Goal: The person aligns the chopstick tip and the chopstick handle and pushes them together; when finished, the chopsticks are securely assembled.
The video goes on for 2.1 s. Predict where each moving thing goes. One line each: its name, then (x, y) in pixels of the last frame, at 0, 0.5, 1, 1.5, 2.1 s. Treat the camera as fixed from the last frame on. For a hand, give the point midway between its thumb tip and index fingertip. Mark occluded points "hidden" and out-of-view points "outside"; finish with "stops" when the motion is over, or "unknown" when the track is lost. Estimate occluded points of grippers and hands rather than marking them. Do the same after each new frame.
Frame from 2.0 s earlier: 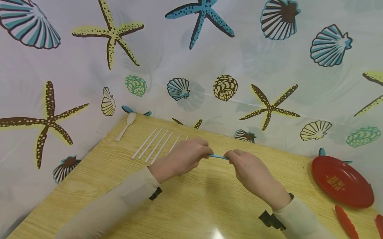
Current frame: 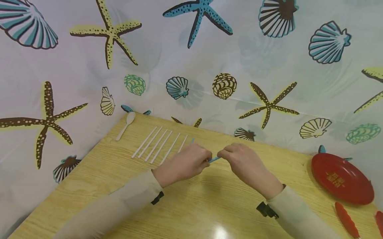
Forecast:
blue chopstick handle: (209, 161) (205, 170) (202, 167) (196, 169) (195, 170)
blue chopstick tip: (218, 158) (218, 148) (208, 145) (203, 143) (200, 147)
left hand: (198, 161) (199, 160) (194, 156) (188, 158) (187, 161)
right hand: (211, 153) (206, 142) (196, 142) (190, 148) (188, 155)

